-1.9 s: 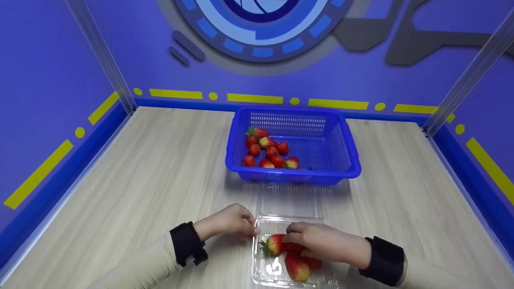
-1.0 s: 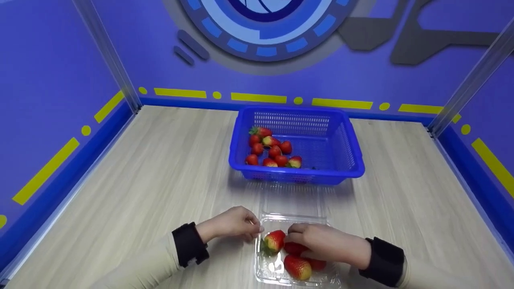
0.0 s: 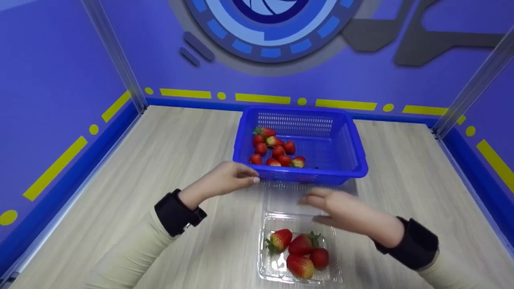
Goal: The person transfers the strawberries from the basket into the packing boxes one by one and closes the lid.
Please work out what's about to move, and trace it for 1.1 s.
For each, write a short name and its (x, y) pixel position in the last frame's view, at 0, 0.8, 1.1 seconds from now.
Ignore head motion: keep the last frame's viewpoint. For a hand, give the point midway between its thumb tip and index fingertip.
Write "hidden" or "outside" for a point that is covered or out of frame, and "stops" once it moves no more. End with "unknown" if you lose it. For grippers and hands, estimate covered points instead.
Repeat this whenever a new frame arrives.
left hand: (261, 181) (240, 116) (241, 130)
right hand: (307, 214) (315, 114) (306, 118)

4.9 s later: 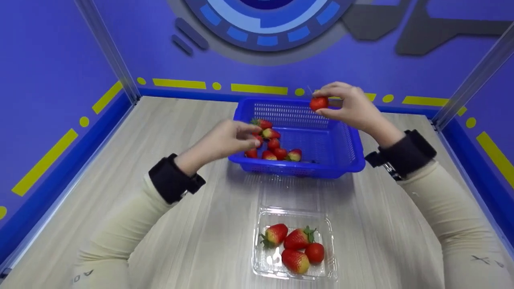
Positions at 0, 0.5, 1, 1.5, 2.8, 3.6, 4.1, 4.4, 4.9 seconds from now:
small round red fruit: (319, 104) (313, 182) (313, 226) (314, 230) (309, 240) (310, 239) stops
left hand: (263, 139) (266, 198) (257, 224) (260, 232) (259, 232) (261, 230) (253, 192) (247, 154) (244, 111)
right hand: (317, 110) (312, 187) (313, 231) (314, 234) (311, 236) (310, 242) (312, 222) (315, 184) (309, 116)

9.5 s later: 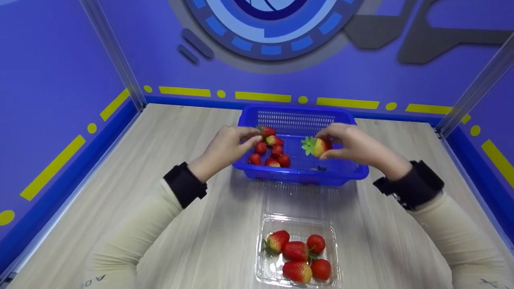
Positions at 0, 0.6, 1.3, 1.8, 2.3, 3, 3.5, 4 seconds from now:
red and yellow leafy strawberry: (320, 147) (306, 220) (295, 241) (292, 242) stops
left hand: (264, 141) (259, 198) (265, 232) (265, 233) (265, 234) (264, 230) (251, 194) (230, 116)
right hand: (321, 153) (306, 222) (296, 244) (294, 245) (293, 246) (295, 248) (308, 226) (320, 132)

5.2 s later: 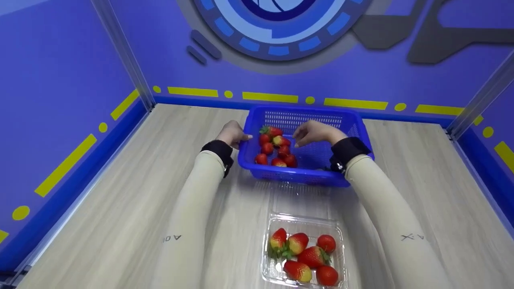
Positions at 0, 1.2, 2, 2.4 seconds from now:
small round red fruit: (290, 161) (292, 160) (305, 146) (321, 127)

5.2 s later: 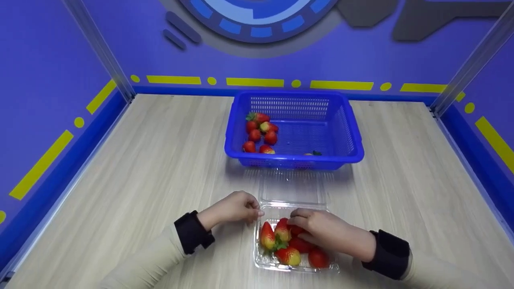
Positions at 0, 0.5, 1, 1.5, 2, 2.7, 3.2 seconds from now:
left hand: (263, 219) (263, 219) (264, 218) (265, 218) (261, 210) (233, 124) (231, 103)
right hand: (295, 231) (293, 232) (287, 234) (288, 233) (294, 231) (303, 157) (295, 90)

